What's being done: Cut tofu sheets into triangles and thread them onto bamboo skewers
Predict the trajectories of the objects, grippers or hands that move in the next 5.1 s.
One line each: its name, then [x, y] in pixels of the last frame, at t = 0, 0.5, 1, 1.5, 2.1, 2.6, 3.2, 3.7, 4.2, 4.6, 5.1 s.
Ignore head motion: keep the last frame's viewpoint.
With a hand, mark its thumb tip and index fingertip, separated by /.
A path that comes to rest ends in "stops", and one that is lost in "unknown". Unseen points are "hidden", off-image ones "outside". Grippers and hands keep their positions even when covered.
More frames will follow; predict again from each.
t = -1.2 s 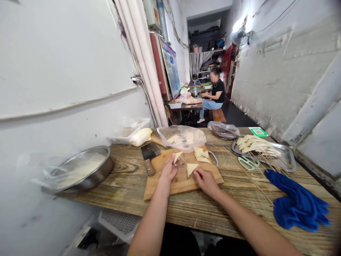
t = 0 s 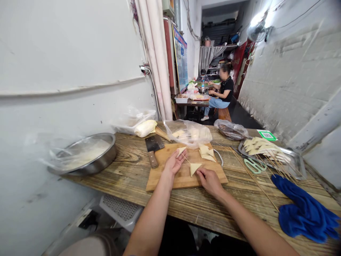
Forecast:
bamboo skewer with tofu triangle: [194, 168] [194, 168] [194, 167] [193, 165] [192, 165] [191, 165] [193, 163] [228, 147] [238, 147] [224, 149] [220, 151]
tofu triangle: [181, 151] [181, 151] [183, 152] [184, 152] [185, 152] [184, 152] [189, 154] [227, 140] [239, 140] [223, 141] [218, 143]
left hand: [179, 151]/[180, 148] [179, 151]/[180, 148] [181, 151]/[182, 150] [183, 152]/[183, 151] [183, 151]/[184, 150] [181, 151]/[183, 149] [186, 153]/[189, 152] unknown
right hand: [198, 172]/[195, 176] [198, 172]/[195, 176] [198, 171]/[195, 175] [197, 169]/[195, 174] [197, 169]/[194, 173] [196, 170]/[193, 172] [196, 169]/[193, 171] [229, 152]/[224, 153] [239, 152]/[233, 151] [226, 153]/[221, 154] [223, 155]/[218, 156]

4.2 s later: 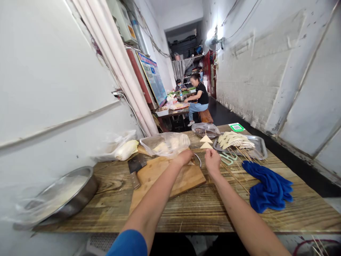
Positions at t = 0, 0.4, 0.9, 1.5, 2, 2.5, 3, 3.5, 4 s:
bamboo skewer with tofu triangle: [206, 146] [195, 151] [192, 154] [174, 175] stops
tofu triangle: [206, 139] [192, 144] [189, 147] [168, 170] stops
tofu triangle: hidden [179, 169] [177, 172] [156, 166] [160, 166] stops
left hand: [192, 151]/[192, 150] [177, 164]/[176, 159] [179, 174]/[179, 171] [151, 162]/[156, 163] [156, 164]/[163, 160] [156, 164]/[160, 161] [157, 165]/[160, 161] [157, 164]/[160, 161] [160, 164]/[161, 161]
right hand: [208, 150]/[204, 150] [196, 155]/[194, 157] [194, 157]/[192, 159] [177, 177]/[176, 181] stops

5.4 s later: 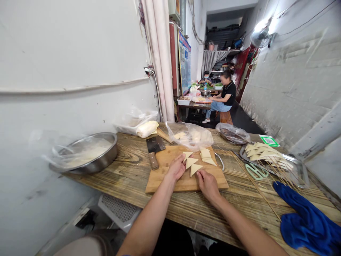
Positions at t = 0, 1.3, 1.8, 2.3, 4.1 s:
left hand: [185, 155]/[188, 154] [194, 161]/[195, 159] [191, 156]/[193, 156] [189, 156]/[191, 155] [186, 158]/[187, 155]

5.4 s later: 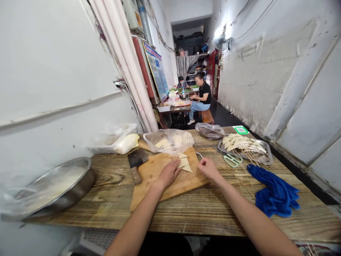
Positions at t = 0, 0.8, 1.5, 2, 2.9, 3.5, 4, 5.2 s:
bamboo skewer: [208, 173] [193, 175] [203, 190] [188, 182] [183, 180] [182, 180] [182, 179] [185, 181]
tofu triangle: [178, 164] [162, 162] [162, 161] [164, 162] [168, 165] [168, 165] [169, 165] [173, 165]
left hand: [181, 168]/[183, 162] [163, 162]/[162, 160] [160, 161]/[162, 159] [164, 163]/[162, 156] [166, 163]/[166, 163] [166, 164]/[168, 162] [166, 163]/[169, 161] [171, 164]/[172, 164]
right hand: [200, 166]/[201, 168] [191, 174]/[186, 173] [193, 174]/[187, 173] [185, 180]/[182, 177] [184, 182]/[179, 179] [184, 181]/[180, 179] [184, 181]/[180, 179] [185, 180]/[182, 180]

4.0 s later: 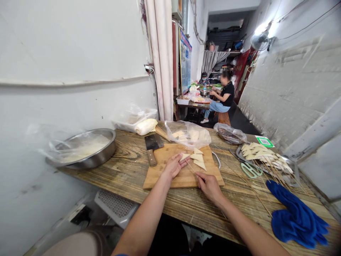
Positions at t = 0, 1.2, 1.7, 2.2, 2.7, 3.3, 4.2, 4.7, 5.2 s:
bamboo skewer: [196, 174] [198, 176] [199, 176] [201, 175] [200, 173] [207, 171] [199, 176] stops
tofu triangle: [185, 156] [189, 158] [191, 159] [196, 163] [195, 160] [203, 163] [194, 170] stops
left hand: [183, 155]/[185, 153] [188, 157]/[189, 157] [191, 157]/[192, 157] [196, 162]/[199, 162] [194, 159]/[196, 159] unknown
right hand: [198, 176]/[193, 173] [199, 175]/[196, 175] [200, 175]/[196, 175] [200, 173]/[197, 173] [200, 172]/[196, 176] [206, 169]/[203, 173] [199, 177]/[196, 181] [198, 176]/[194, 179] [197, 177]/[193, 179]

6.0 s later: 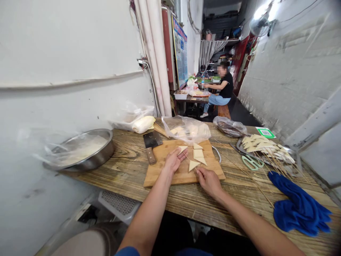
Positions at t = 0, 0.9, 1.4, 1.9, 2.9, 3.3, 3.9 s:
bamboo skewer: [197, 171] [196, 169] [197, 168] [197, 169] [221, 155] [222, 154] [207, 163]
tofu triangle: [193, 165] [193, 164] [194, 163] [194, 164] [220, 148] [221, 148] [204, 158]
tofu triangle: [182, 149] [184, 150] [187, 150] [188, 152] [219, 141] [221, 141] [201, 150]
tofu triangle: [201, 161] [201, 161] [201, 161] [201, 161] [204, 161] [204, 167] [182, 151]
left hand: [181, 149]/[181, 148] [182, 148]/[184, 148] [183, 147]/[188, 148] [185, 149]/[187, 148] [204, 164]/[205, 156] [204, 169]/[206, 167] [184, 151]/[185, 149]
right hand: [198, 172]/[195, 175] [198, 171]/[196, 174] [199, 170]/[196, 173] [198, 171]/[196, 172] [222, 155]/[218, 156] [223, 156]/[218, 157] [209, 165]/[205, 166]

